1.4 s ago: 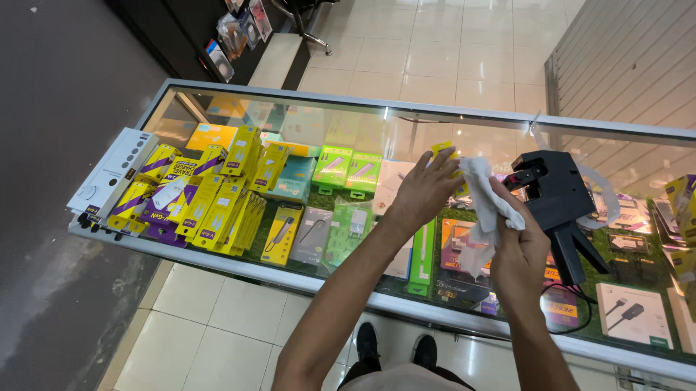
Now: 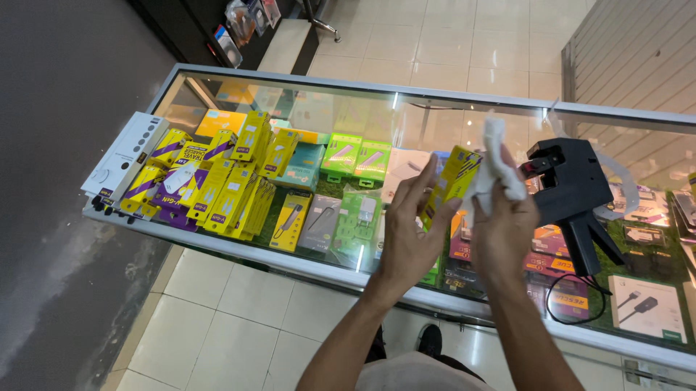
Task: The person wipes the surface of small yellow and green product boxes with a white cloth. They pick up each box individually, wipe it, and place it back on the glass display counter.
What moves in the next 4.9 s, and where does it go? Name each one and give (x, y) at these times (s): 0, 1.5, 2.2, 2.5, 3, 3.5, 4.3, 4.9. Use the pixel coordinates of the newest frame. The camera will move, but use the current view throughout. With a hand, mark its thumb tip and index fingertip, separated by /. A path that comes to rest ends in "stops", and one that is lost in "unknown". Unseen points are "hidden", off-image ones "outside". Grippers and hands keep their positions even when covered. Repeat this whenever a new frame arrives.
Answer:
small yellow product box: (450, 185) (425, 184) (401, 207) (335, 188) (326, 155) (336, 148) (244, 148) (244, 148)
white cloth: (493, 168) (493, 206) (433, 186) (443, 203) (402, 161) (397, 139) (389, 222) (386, 188)
left hand: (459, 211)/(431, 166) (431, 208)/(393, 162) (418, 216)/(395, 171) (363, 212)/(344, 184) (358, 173)/(339, 153) (397, 220)/(405, 173) (360, 185)/(383, 190) (358, 174)/(343, 162)
right hand: (494, 195)/(499, 165) (515, 215)/(501, 197) (455, 220)/(423, 194) (441, 189)/(415, 172) (365, 138)/(372, 138) (369, 131)/(384, 146) (400, 211)/(394, 196) (389, 174)/(392, 166)

